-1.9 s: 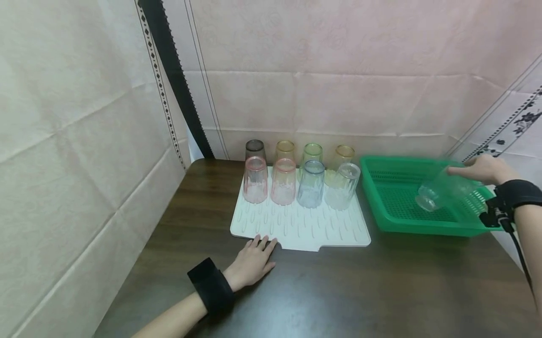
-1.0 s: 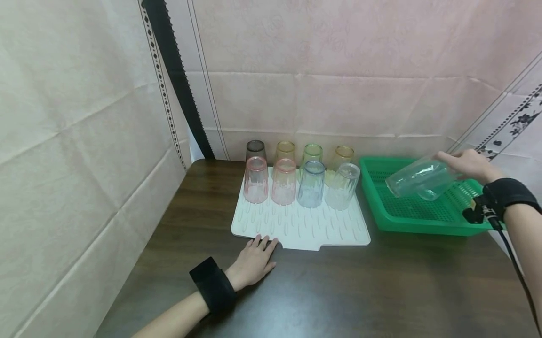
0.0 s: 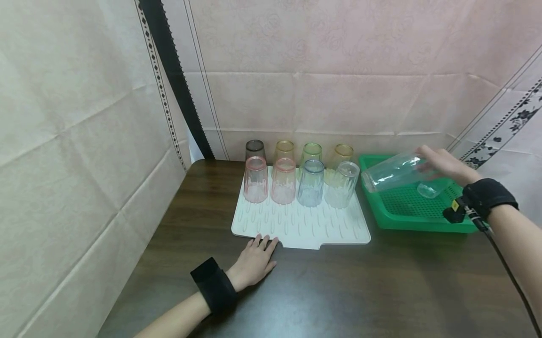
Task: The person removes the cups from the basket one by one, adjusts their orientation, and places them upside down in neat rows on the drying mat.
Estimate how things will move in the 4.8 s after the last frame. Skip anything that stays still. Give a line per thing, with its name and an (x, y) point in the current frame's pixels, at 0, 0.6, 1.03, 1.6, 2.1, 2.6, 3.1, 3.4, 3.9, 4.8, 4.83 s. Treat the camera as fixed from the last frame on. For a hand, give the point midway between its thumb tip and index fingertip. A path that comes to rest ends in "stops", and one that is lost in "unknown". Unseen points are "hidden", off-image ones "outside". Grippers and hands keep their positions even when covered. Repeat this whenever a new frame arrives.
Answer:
clear faceted glass cup: (395, 172) (385, 173) (376, 175) (351, 179) (345, 180) (337, 181) (331, 184) (328, 188) (294, 183) (265, 195) (263, 196)
right hand: (415, 150) (403, 151) (392, 154) (368, 157) (358, 160) (353, 162) (349, 165) (349, 169) (370, 195) (368, 204) (368, 204)

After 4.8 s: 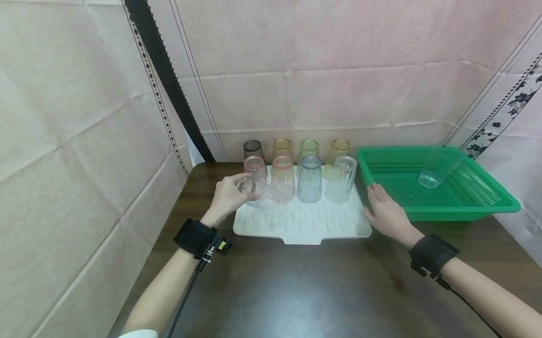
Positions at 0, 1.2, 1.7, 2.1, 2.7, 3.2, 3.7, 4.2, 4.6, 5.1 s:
clear faceted glass cup: (262, 194) (252, 202) stops
left hand: (253, 185) (253, 189) (254, 189) (254, 187) (268, 183) (285, 240) (285, 254) stops

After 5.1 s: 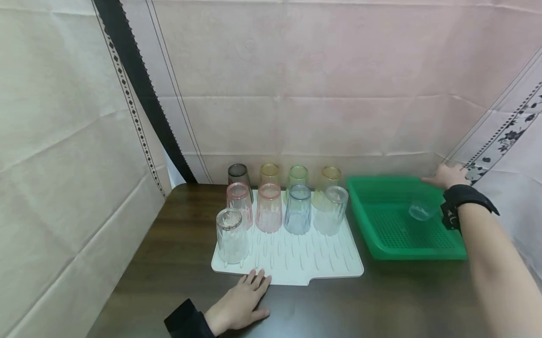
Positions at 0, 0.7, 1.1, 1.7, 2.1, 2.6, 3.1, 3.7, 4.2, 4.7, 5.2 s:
clear smooth glass cup: (431, 197) (425, 199) (419, 193) (414, 197) (410, 198) (406, 197) (398, 199) (391, 198) (378, 198) (362, 200) (350, 202)
right hand: (428, 172) (425, 179) (417, 172) (416, 170) (414, 168) (419, 169) (412, 174) (404, 172) (390, 174) (372, 178) (362, 180)

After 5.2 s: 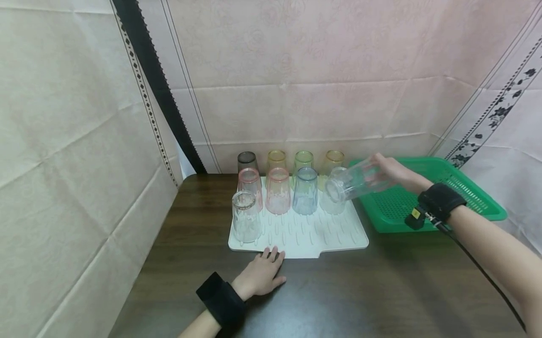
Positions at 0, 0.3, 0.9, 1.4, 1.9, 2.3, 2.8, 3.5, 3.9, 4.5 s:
clear smooth glass cup: (356, 180) (349, 181) (338, 184) (329, 191) (330, 194) (314, 195) (295, 202) (285, 211) (283, 215) hidden
left hand: (284, 266) (283, 265) (286, 251) (314, 191) (320, 195) (303, 191) (292, 196) (284, 194) (285, 196) unknown
right hand: (365, 161) (359, 160) (347, 168) (340, 172) (343, 175) (361, 189) (362, 204) stops

